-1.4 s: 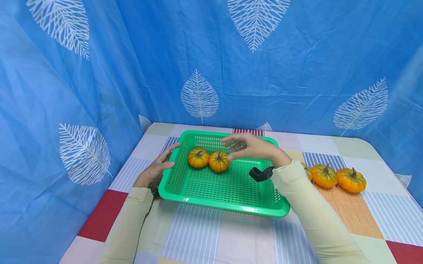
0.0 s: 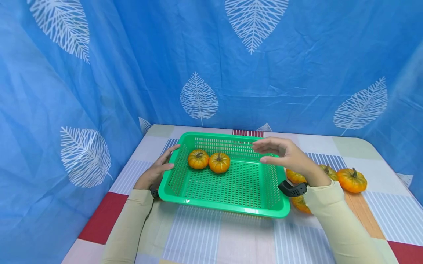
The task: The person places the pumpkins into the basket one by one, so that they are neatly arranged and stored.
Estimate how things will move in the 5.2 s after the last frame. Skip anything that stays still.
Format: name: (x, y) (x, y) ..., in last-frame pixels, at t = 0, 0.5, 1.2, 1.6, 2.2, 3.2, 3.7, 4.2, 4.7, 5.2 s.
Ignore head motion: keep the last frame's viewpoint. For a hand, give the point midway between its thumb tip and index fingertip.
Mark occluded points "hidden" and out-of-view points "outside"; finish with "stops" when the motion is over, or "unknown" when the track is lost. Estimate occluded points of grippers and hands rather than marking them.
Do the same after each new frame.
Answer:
small orange pumpkin: (302, 203) (302, 203) (302, 203) (302, 203) (302, 203) (302, 203) (302, 203) (307, 200) (307, 200) (307, 194)
right hand: (259, 152) (275, 158) (291, 167) (298, 170) (304, 174) (314, 190) (312, 194) (309, 196) (310, 195) (311, 190)

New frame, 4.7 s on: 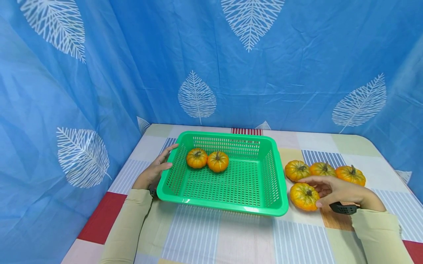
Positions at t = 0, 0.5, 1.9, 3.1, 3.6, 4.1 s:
small orange pumpkin: (305, 197) (304, 192) (302, 178) (283, 168) (273, 163) (262, 159)
right hand: (308, 193) (309, 187) (308, 176) (289, 166) (279, 161) (266, 156)

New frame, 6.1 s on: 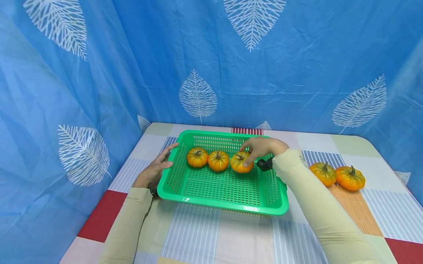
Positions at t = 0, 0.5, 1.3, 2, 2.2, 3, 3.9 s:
right hand: (243, 159) (242, 160) (242, 159) (246, 151) (249, 149) (266, 143) (292, 144)

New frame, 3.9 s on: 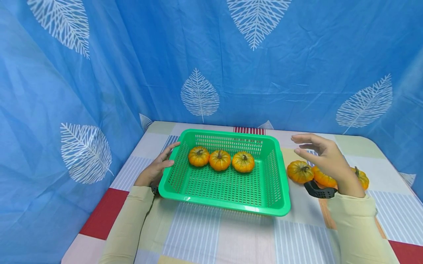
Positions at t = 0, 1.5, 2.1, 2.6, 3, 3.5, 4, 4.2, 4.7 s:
right hand: (295, 145) (353, 143) (367, 156) (371, 165) (368, 170) (367, 172) (364, 175) (365, 175) (368, 172)

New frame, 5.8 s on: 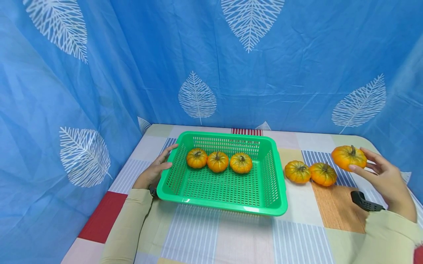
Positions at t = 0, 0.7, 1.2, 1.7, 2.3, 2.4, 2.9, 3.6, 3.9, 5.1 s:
small orange pumpkin: (349, 158) (339, 153) (330, 151) (319, 151) (308, 152) (306, 153) (298, 154) (289, 156) (285, 157) (259, 164)
right hand: (360, 155) (347, 151) (340, 149) (329, 150) (318, 151) (316, 151) (308, 153) (297, 155) (293, 156) (264, 163)

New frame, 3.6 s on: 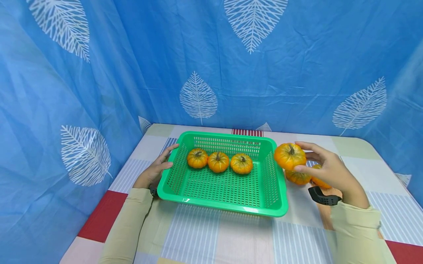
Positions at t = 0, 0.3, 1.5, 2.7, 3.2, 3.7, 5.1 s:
small orange pumpkin: (290, 157) (286, 158) (260, 165) (242, 164) (230, 167) (222, 170) (206, 172)
right hand: (298, 156) (293, 157) (265, 164) (246, 162) (234, 165) (225, 167) (208, 169)

